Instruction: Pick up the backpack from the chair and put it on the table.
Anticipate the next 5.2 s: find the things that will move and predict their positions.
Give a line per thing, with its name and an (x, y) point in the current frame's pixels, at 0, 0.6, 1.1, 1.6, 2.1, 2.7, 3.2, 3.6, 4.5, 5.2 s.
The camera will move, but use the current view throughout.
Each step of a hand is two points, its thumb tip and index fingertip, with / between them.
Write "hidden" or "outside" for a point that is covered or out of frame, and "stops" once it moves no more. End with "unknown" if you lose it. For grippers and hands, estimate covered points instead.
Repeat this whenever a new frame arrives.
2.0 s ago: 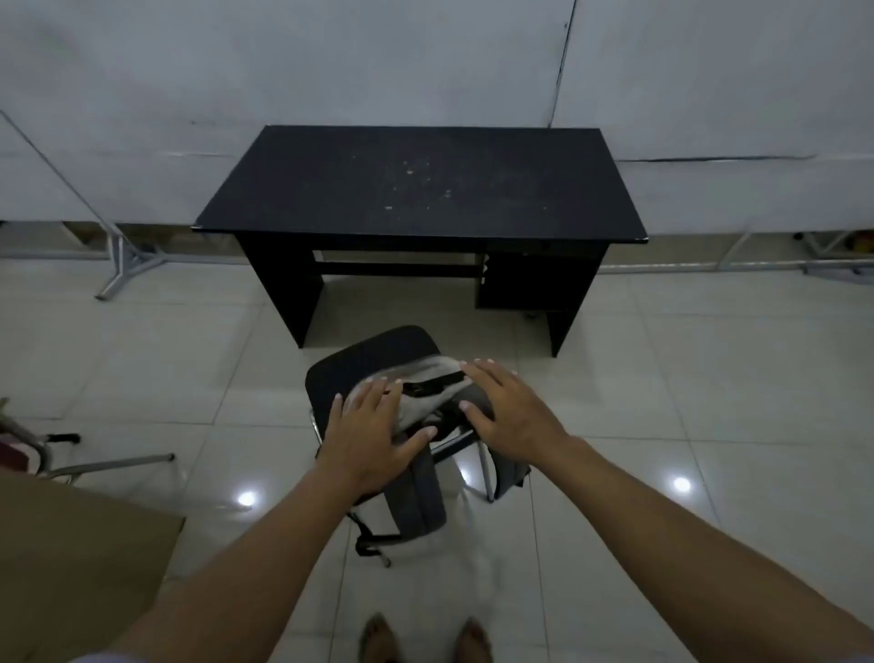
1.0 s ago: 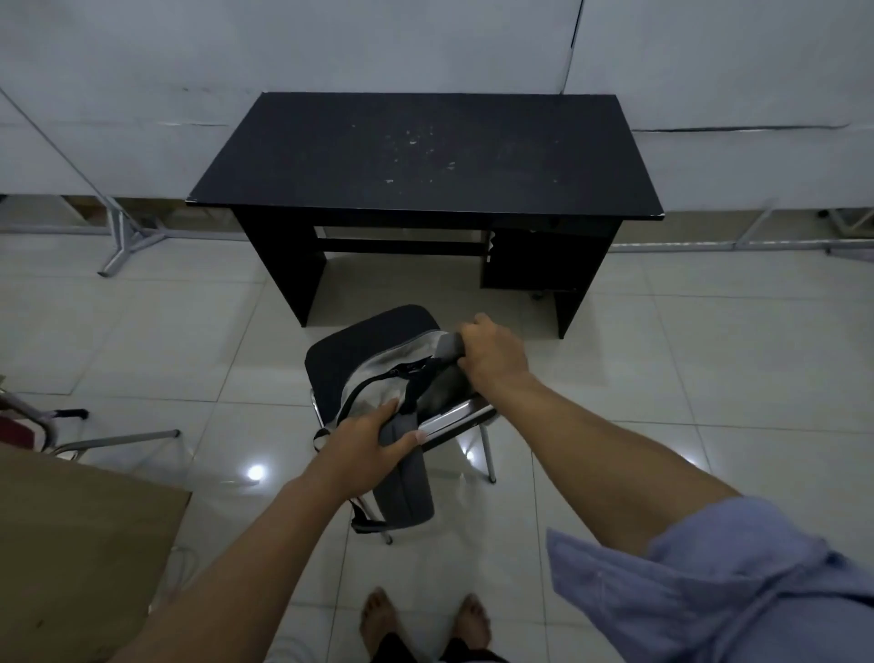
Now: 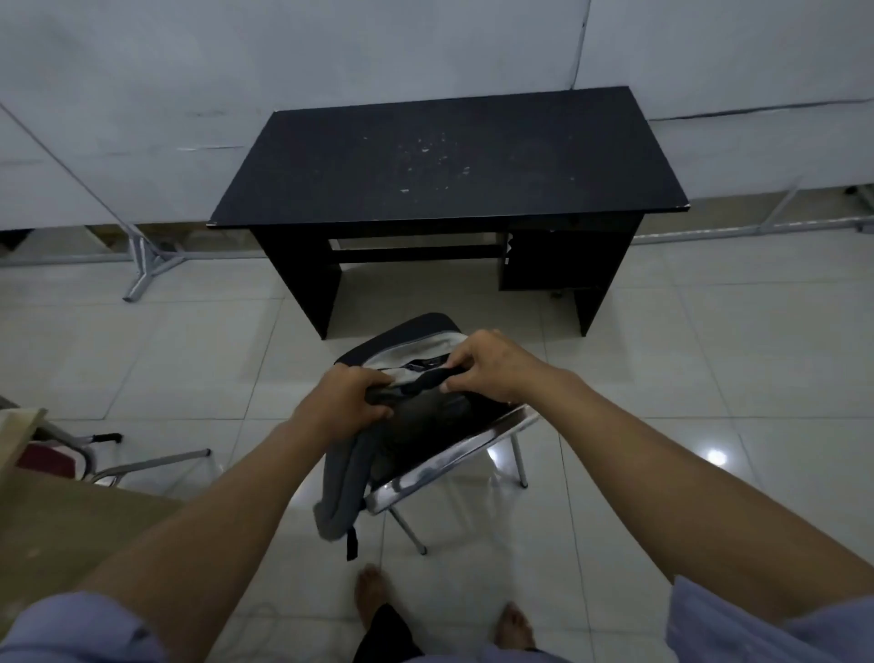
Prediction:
gray patterned backpack: (403, 403) (398, 392) (395, 399) (416, 408) (419, 412) (398, 367) (408, 300) (450, 265) (676, 177) (659, 67)
left hand: (388, 412)/(391, 380) (400, 338)/(404, 348) (407, 369)/(405, 393) (421, 382)/(417, 398) (432, 396)/(427, 409) (415, 335)/(394, 343) (402, 233)/(384, 252) (434, 175)/(416, 200) (584, 108)/(581, 79) (589, 13)/outside
right hand: (440, 385)/(438, 384) (454, 355)/(463, 349) (420, 343)/(483, 361) (412, 365)/(459, 358) (408, 376)/(456, 366) (436, 377)/(474, 361) (481, 308)/(518, 284) (563, 263)/(610, 228) (820, 125)/(867, 86) (759, 10)/outside

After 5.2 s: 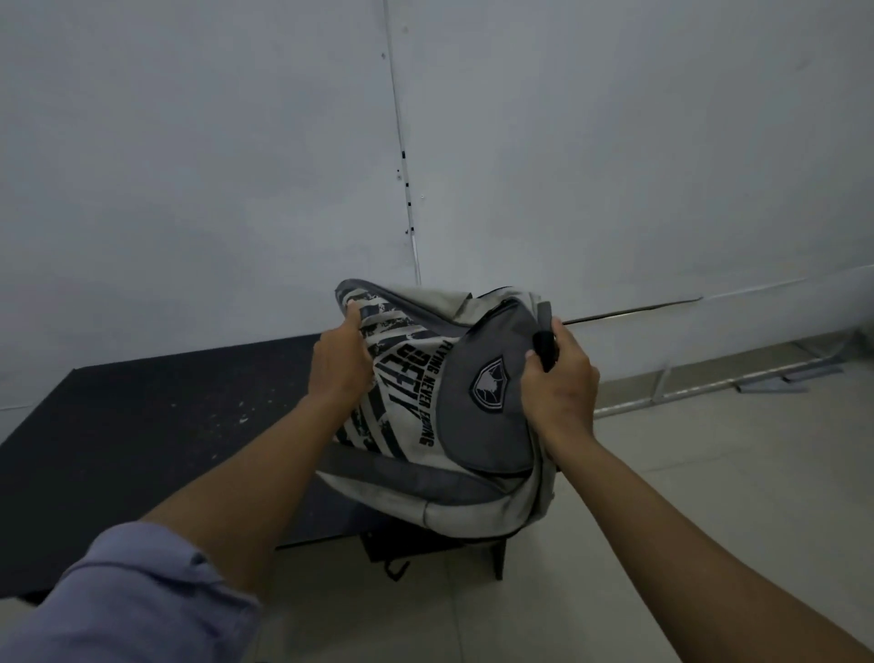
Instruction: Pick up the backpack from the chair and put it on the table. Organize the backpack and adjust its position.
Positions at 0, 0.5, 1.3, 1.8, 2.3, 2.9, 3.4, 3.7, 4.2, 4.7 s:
gray patterned backpack: (440, 407) (429, 333) (419, 344) (416, 340) (421, 338) (421, 343) (419, 331) (417, 338) (405, 336) (420, 347)
left hand: (352, 339)/(350, 297) (372, 283)/(381, 258) (421, 301)/(436, 287) (424, 304)/(435, 288) (347, 328)/(344, 330) (333, 355)/(330, 369) (356, 328)/(353, 332) (363, 317)/(369, 326) (354, 302)/(349, 302) (437, 308)/(424, 303)
right hand: (532, 352)/(549, 319) (499, 294)/(514, 277) (454, 370)/(482, 359) (440, 371)/(478, 356) (391, 341)/(407, 320) (360, 361)/(368, 333) (379, 320)/(383, 307) (370, 335)/(375, 322) (400, 330)/(406, 326) (480, 345)/(490, 347)

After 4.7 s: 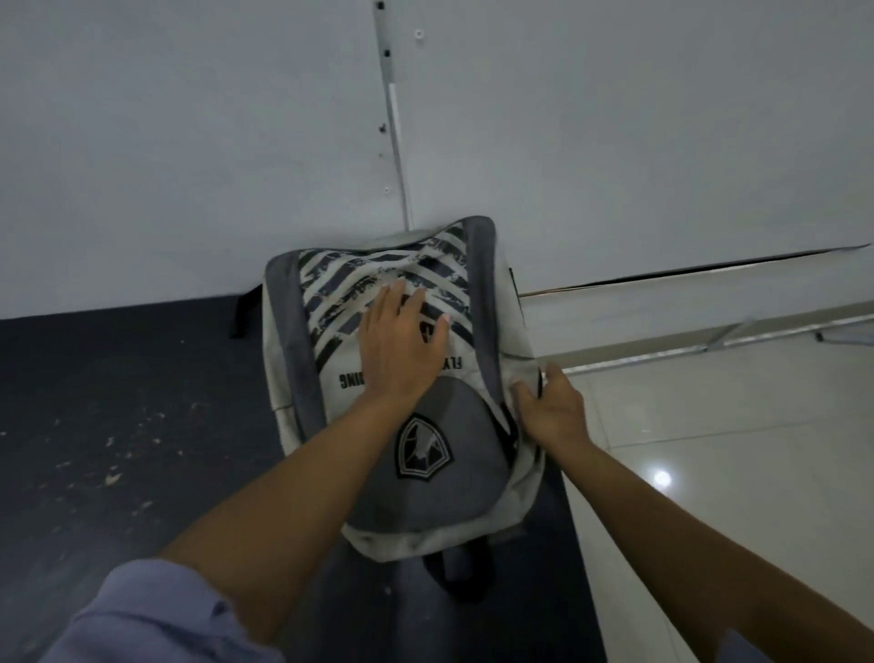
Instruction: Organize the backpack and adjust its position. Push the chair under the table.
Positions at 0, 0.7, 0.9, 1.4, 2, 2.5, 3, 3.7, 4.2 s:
gray patterned backpack: (407, 383) (367, 392) (357, 389) (350, 403) (367, 393) (380, 374) (384, 378) (379, 400) (385, 402)
left hand: (442, 317)/(419, 293) (456, 324)/(442, 333) (441, 314)/(432, 314) (450, 321)/(440, 304) (449, 344)/(431, 322) (350, 420)/(325, 403) (317, 416)/(317, 412) (310, 480)/(285, 428) outside
right hand: (516, 380)/(533, 374) (475, 368)/(470, 356) (509, 309)/(495, 326) (472, 283)/(476, 288) (483, 269)/(475, 282) (415, 405)/(430, 370) (432, 409)/(431, 394) (398, 480)/(406, 434) outside

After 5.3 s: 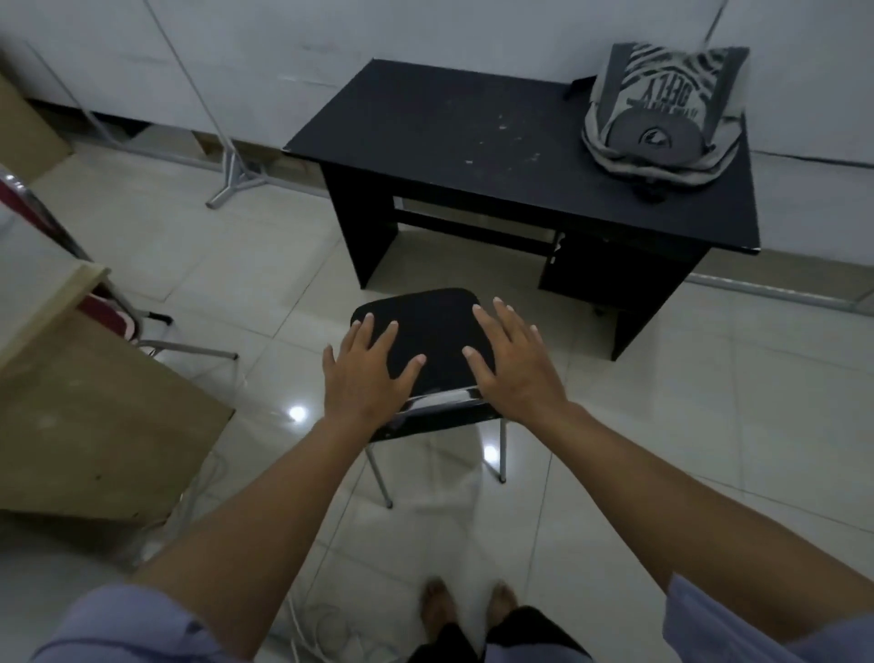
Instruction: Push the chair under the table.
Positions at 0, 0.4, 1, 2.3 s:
black chair with chrome frame: (430, 366) (430, 366) (422, 361) (425, 226)
left hand: (420, 356)/(390, 321) (426, 442)/(369, 363) (397, 409)/(396, 384) (382, 251)/(387, 242)
right hand: (467, 349)/(481, 305) (437, 441)/(469, 342) (466, 395)/(460, 389) (439, 260)/(440, 259)

